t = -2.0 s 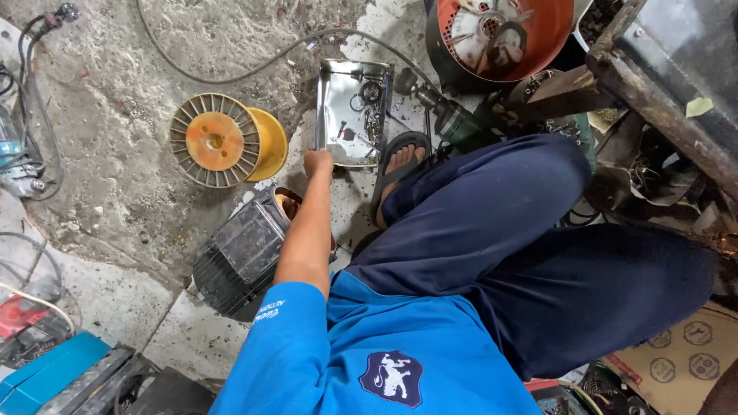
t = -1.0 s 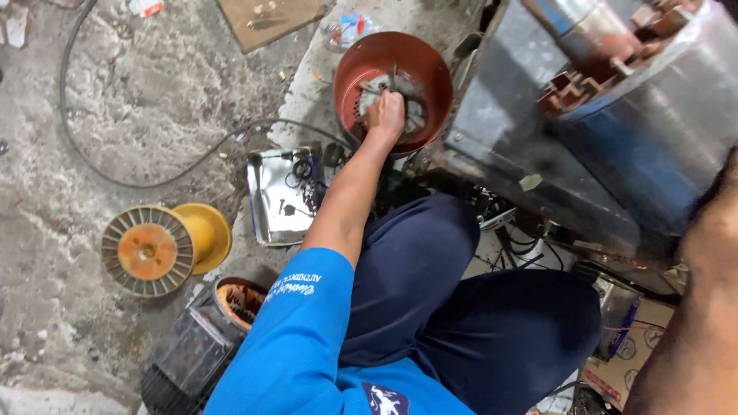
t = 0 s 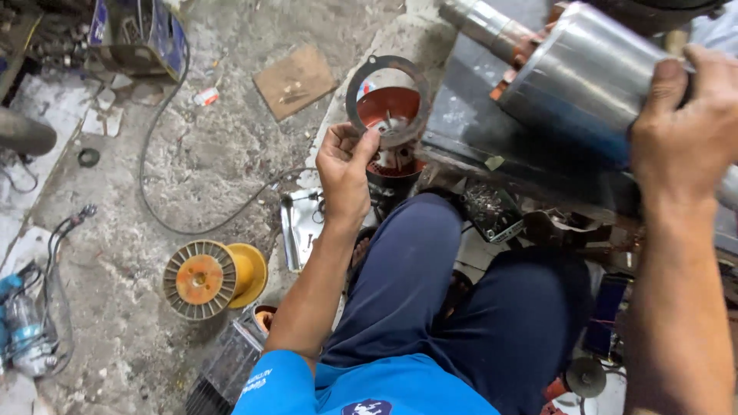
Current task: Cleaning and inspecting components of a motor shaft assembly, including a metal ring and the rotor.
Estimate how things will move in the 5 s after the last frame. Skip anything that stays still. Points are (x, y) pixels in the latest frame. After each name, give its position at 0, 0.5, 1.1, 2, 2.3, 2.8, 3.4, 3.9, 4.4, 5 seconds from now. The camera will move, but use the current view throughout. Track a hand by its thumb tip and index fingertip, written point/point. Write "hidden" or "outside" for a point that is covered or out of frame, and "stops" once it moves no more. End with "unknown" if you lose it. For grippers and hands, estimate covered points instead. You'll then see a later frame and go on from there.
dark flat metal ring: (387, 101) (533, 108) (616, 133) (579, 158) (599, 164) (606, 168) (590, 178) (595, 179) (580, 170) (565, 161)
dark gray cloth rag: hidden hidden hidden (526, 359) (526, 359) (517, 383) (664, 391) (515, 279) (542, 245) (552, 336)
left hand: (373, 130)/(361, 129) (487, 137)/(473, 131) (534, 143)/(558, 106) (510, 118)/(592, 88) (536, 121)/(607, 93) (546, 127)/(612, 98) (533, 134)/(606, 106) (538, 170)/(605, 141) (521, 184)/(544, 136) (505, 130)/(561, 97)
right hand: (669, 57)/(682, 45) (691, 92)/(720, 61) (631, 173)/(641, 173) (495, 367)/(504, 358) (488, 371)/(495, 361) (518, 403)/(522, 395) outside (558, 237)/(572, 229) (614, 174)/(626, 162) (573, 321)/(601, 335)

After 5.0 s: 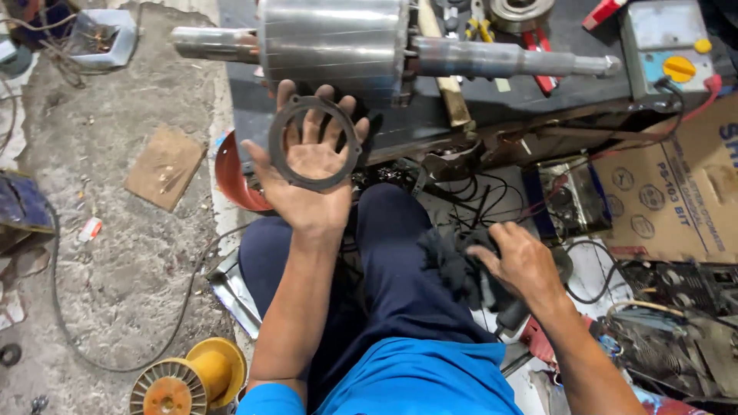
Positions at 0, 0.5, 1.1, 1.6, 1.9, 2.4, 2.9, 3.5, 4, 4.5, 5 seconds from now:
dark flat metal ring: (315, 143) (309, 149) (315, 145) (318, 140) (309, 146) (293, 178) (273, 204) (270, 210) (268, 203) stops
red utility knife: (540, 60) (540, 60) (548, 70) (561, 87) (582, 170) (432, 218) (351, 214) (342, 220) (342, 217) stops
left hand: (248, 147)/(290, 88) (249, 151)/(285, 97) (255, 139)/(290, 90) (259, 135)/(294, 85) (248, 143)/(283, 93) (232, 178)/(268, 130) (221, 208)/(244, 168) (228, 217)/(241, 179) (229, 213)/(238, 175) stops
right hand: (473, 244)/(500, 242) (527, 66)/(544, 83) (541, 74)/(564, 79) (557, 103)/(576, 81) (607, 188)/(602, 163) (420, 226)/(411, 220) (358, 214)/(355, 210) (333, 209)/(356, 218) (329, 213)/(352, 224) (332, 211)/(355, 224) (332, 207)/(355, 220)

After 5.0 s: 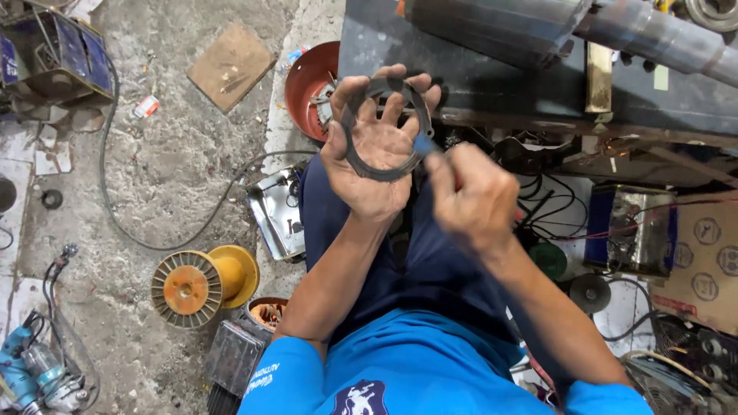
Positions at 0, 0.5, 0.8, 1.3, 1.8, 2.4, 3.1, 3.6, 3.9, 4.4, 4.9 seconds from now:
dark flat metal ring: (386, 129) (393, 138) (391, 135) (406, 152) (392, 136) (386, 135) (385, 137) (386, 140) (384, 143) (385, 138) (418, 145)
red utility knife: (454, 171) (450, 181) (429, 201) (488, 170) (473, 170) (449, 179) (460, 174) (464, 172) (456, 179) (466, 164) (500, 169)
left hand: (341, 129)/(365, 92) (347, 131)/(377, 94) (345, 129)/(372, 91) (334, 140)/(400, 68) (315, 134)/(397, 72) (324, 138)/(381, 76) (324, 141)/(378, 82) (323, 143)/(379, 83) (329, 145)/(382, 85) (326, 148)/(372, 80) (334, 133)/(428, 66)
right hand: (435, 160)/(452, 183) (435, 166)/(455, 190) (423, 182)/(438, 203) (444, 167)/(458, 177) (450, 152)/(460, 163) (427, 157)/(447, 180) (430, 154)/(449, 174) (432, 155)/(450, 179) (430, 159)/(445, 176) (453, 163)/(442, 183) (453, 167)/(461, 170)

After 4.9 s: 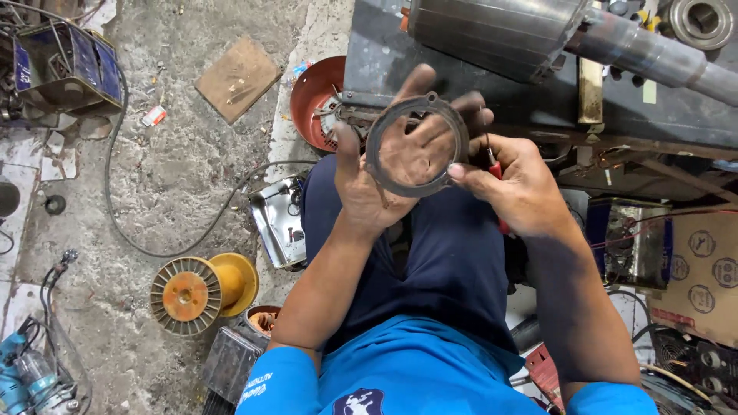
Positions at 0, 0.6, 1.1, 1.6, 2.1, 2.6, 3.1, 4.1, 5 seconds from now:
dark flat metal ring: (416, 146) (399, 137) (395, 142) (398, 134) (395, 142) (393, 136) (392, 137) (414, 151) (399, 146)
red utility knife: (495, 171) (458, 190) (468, 177) (471, 177) (466, 192) (469, 184) (455, 200) (509, 166) (478, 167)
left hand: (338, 133)/(426, 73) (346, 133)/(391, 78) (345, 143)/(385, 87) (344, 136)/(384, 81) (341, 138)/(381, 81) (339, 139)/(379, 78) (337, 139)/(374, 78) (353, 138)/(420, 89) (343, 134)/(403, 89)
right hand: (450, 169)/(457, 171) (441, 164)/(459, 182) (439, 162)/(455, 187) (445, 156)/(460, 176) (444, 164)/(457, 181) (444, 166)/(458, 184) (435, 172)/(449, 191) (467, 152)/(479, 149) (452, 158)/(477, 186)

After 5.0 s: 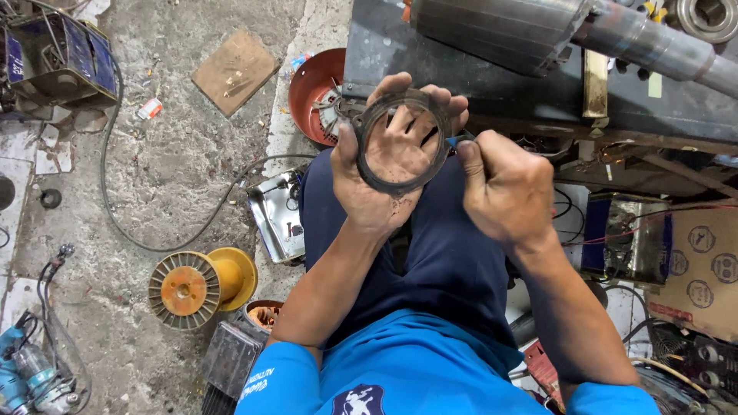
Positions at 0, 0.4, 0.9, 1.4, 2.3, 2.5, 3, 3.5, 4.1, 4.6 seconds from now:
dark flat metal ring: (402, 142) (399, 138) (398, 141) (396, 142) (390, 142) (395, 142) (391, 153) (416, 168) (398, 152) (392, 151)
red utility knife: (481, 164) (463, 179) (465, 180) (458, 191) (446, 195) (436, 202) (482, 166) (493, 191) (482, 166) (456, 200)
left hand: (345, 129)/(407, 83) (344, 132)/(396, 81) (341, 138)/(389, 84) (342, 138)/(390, 85) (341, 142)/(381, 89) (346, 142)/(385, 90) (347, 153)/(383, 101) (352, 161)/(437, 97) (326, 152)/(401, 90) (331, 158)/(388, 96)
right hand: (455, 154)/(480, 183) (438, 171)/(457, 194) (449, 161)/(464, 186) (441, 173)/(455, 195) (428, 180)/(446, 202) (428, 183)/(446, 204) (462, 146)/(462, 169) (456, 171)/(464, 168) (458, 149)/(472, 168) (435, 174)/(453, 194)

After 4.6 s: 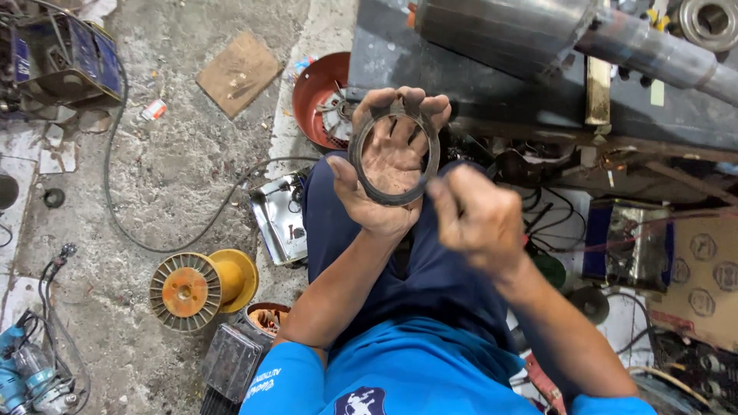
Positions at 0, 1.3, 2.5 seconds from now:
red utility knife: (457, 203) (441, 213) (462, 186)
left hand: (333, 161)/(390, 99) (341, 172)/(369, 108) (343, 168)/(381, 110)
right hand: (437, 176)/(454, 197) (424, 191)/(435, 213) (436, 171)/(455, 196)

